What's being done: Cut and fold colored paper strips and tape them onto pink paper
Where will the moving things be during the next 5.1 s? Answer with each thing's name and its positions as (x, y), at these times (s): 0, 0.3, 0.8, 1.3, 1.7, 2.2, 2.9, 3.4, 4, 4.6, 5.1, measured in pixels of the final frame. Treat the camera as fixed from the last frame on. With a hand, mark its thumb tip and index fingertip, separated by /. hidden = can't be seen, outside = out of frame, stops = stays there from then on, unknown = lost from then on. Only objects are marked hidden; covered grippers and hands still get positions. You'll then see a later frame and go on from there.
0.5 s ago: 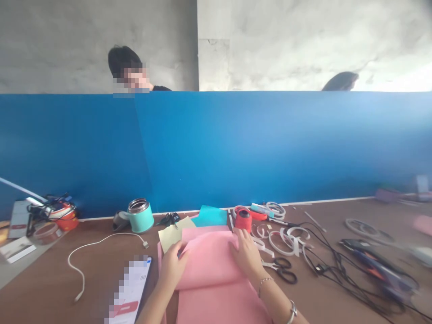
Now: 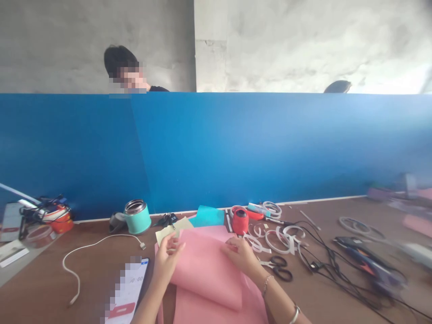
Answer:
small pink paper sheet: (208, 271) (204, 249) (197, 255) (197, 256) (201, 266) (199, 270) (202, 275) (202, 276) (200, 271) (202, 259) (207, 256)
left hand: (183, 243)/(176, 234) (188, 246)/(190, 235) (184, 246)/(186, 237) (183, 247)/(185, 239) (189, 252)/(191, 240) (182, 244)/(185, 243) (188, 247)/(192, 242) (181, 240)/(186, 242) (178, 234)/(184, 231) (180, 222)/(184, 223) (184, 216)/(183, 224)
right hand: (223, 247)/(228, 255) (223, 241)/(223, 251) (215, 251)/(219, 263) unknown

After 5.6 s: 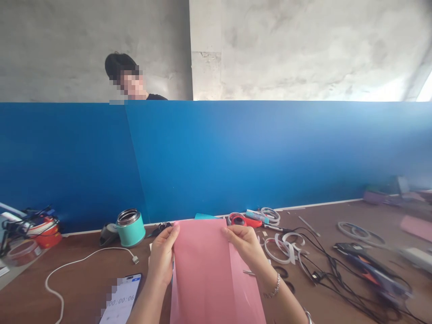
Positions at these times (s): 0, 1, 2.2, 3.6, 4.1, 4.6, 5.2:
small pink paper sheet: (204, 269) (205, 271) (205, 270) (208, 248) (208, 236) (211, 229) (213, 225)
left hand: (180, 226)/(183, 224) (179, 225)/(179, 222) (182, 227)/(184, 227) (184, 227)/(187, 228) (191, 232)/(192, 239) (196, 236)/(193, 248) (200, 245)/(201, 246)
right hand: (224, 228)/(237, 244) (224, 228)/(237, 243) (228, 226)/(227, 226) (223, 227)/(219, 226) (221, 230)/(227, 240) (225, 226)/(229, 236) (229, 222)/(231, 233)

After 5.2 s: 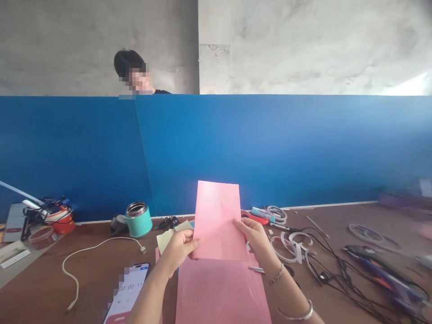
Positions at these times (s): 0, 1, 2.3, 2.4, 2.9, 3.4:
small pink paper sheet: (219, 221) (210, 218) (204, 282) (201, 282) (211, 269) (219, 230)
left hand: (206, 240)/(207, 241) (194, 225)/(197, 229) (201, 246)/(202, 262) (193, 242)/(193, 257) (194, 240)/(195, 250) (168, 220)/(173, 226)
right hand: (235, 219)/(236, 229) (234, 228)/(237, 235) (230, 237)/(230, 247) (239, 227)/(238, 234) (226, 235)/(227, 246) (248, 216)/(244, 221)

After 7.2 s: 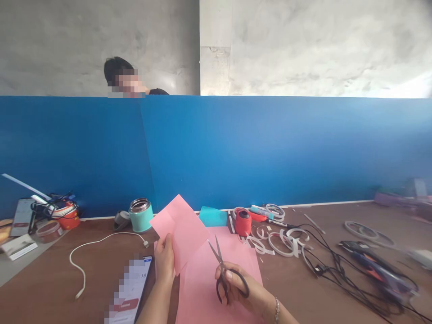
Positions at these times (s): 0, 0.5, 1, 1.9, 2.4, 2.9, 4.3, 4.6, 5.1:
small pink paper sheet: hidden (188, 234) (187, 233) (185, 230) (190, 235) (190, 233) (195, 238) stops
black-handled scissors: (224, 271) (226, 266) (227, 264) (227, 267) (227, 265) stops
right hand: (226, 272)/(218, 279) (227, 262)/(219, 268) (228, 260)/(222, 269) (226, 263)/(221, 273) (227, 258)/(219, 267) (227, 260)/(221, 270) (227, 257)/(221, 267) (227, 259)/(221, 268) (227, 261)/(226, 269)

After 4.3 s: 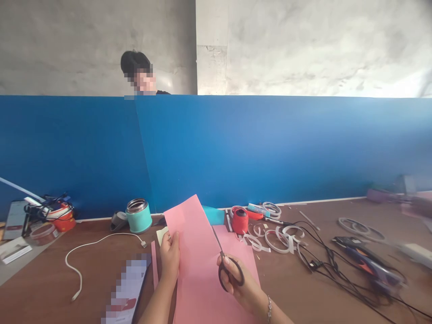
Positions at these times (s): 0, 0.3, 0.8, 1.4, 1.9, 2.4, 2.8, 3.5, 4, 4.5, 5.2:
small pink paper sheet: (192, 237) (192, 236) (195, 238) (198, 238) (198, 238) (200, 240) (203, 242) (201, 241) (202, 241) (207, 246) (209, 246)
black-handled scissors: (225, 260) (225, 260) (225, 260) (228, 258) (227, 257) (228, 257) (229, 256) (230, 254) (230, 253) (233, 250) (234, 249)
left hand: (179, 232)/(179, 231) (178, 232)/(179, 230) (181, 232)/(181, 231) (185, 233)/(185, 231) (185, 232)/(185, 232) (186, 234)/(185, 232) (190, 235)/(189, 234) (188, 234)/(188, 233) (189, 235)/(188, 233) (194, 236)/(194, 234) (195, 236)/(196, 234)
right hand: (224, 255)/(218, 265) (224, 257)/(219, 266) (224, 259)/(224, 266) (226, 254)/(229, 266) (225, 254)/(228, 263) (227, 254)/(229, 264) (227, 251)/(226, 259) (229, 253)/(230, 258) (229, 250)/(231, 262) (232, 245)/(221, 249) (232, 247)/(225, 245)

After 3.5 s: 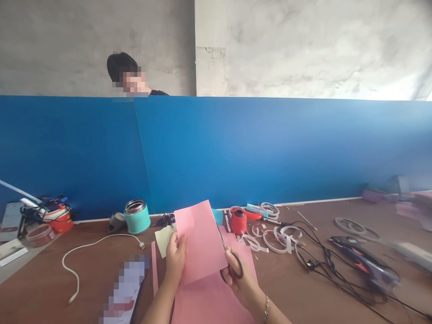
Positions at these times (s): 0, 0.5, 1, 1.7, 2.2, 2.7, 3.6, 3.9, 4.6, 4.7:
small pink paper sheet: (200, 242) (200, 242) (205, 247) (207, 247) (207, 247) (208, 249) (210, 249) stops
black-handled scissors: (228, 255) (228, 254) (231, 251) (232, 250) (232, 249) (234, 247) (235, 245) stops
left hand: (187, 235)/(187, 234) (187, 236)/(187, 233) (193, 237)/(193, 235) (194, 237)/(194, 235) (194, 236)/(194, 234) (196, 239)/(195, 236) (197, 239)/(196, 236) (198, 239)/(198, 239) stops
right hand: (227, 253)/(229, 259) (227, 251)/(230, 262) (230, 246)/(220, 249) (231, 247)/(223, 246) (231, 246)/(225, 252) (232, 245)/(226, 250) (233, 242)/(228, 247) (232, 241)/(228, 249) (233, 244)/(231, 247) (234, 243)/(231, 246)

